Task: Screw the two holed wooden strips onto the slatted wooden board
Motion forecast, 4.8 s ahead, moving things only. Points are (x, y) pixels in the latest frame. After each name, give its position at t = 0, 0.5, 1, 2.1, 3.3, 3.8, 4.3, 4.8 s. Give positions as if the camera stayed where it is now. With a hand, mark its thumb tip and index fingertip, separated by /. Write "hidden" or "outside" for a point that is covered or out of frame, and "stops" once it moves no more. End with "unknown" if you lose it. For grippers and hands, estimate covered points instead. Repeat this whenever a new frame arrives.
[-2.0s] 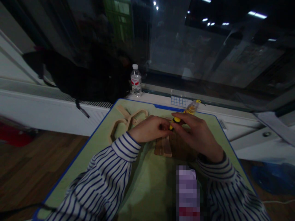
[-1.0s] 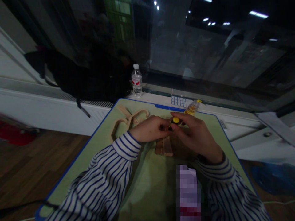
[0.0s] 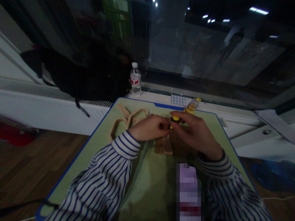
left hand: (170, 132)/(169, 132) (171, 131)/(170, 131) (170, 132)/(170, 131) (171, 131)/(171, 131) (166, 130)/(169, 130) (160, 128)/(165, 125) (163, 127)/(165, 126) (172, 131)/(173, 130)

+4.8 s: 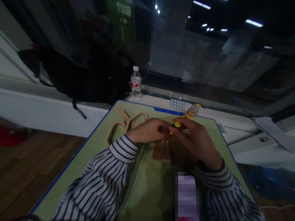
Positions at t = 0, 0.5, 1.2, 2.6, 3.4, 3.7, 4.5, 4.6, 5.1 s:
left hand: (172, 138)/(173, 137) (171, 137)/(172, 138) (171, 137)/(169, 139) (166, 164)/(161, 141) (172, 166)/(168, 149) (169, 163)/(166, 148) (170, 138)/(169, 136) (172, 137)/(170, 135) (172, 135)/(172, 135)

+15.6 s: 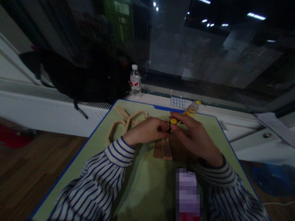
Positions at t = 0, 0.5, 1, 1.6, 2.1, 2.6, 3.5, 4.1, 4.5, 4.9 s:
left hand: (167, 135)/(168, 136) (168, 134)/(169, 135) (167, 136)/(170, 136) (168, 166)/(163, 138) (170, 165)/(166, 146) (170, 163)/(167, 146) (172, 133)/(170, 132) (171, 136)/(169, 135) stops

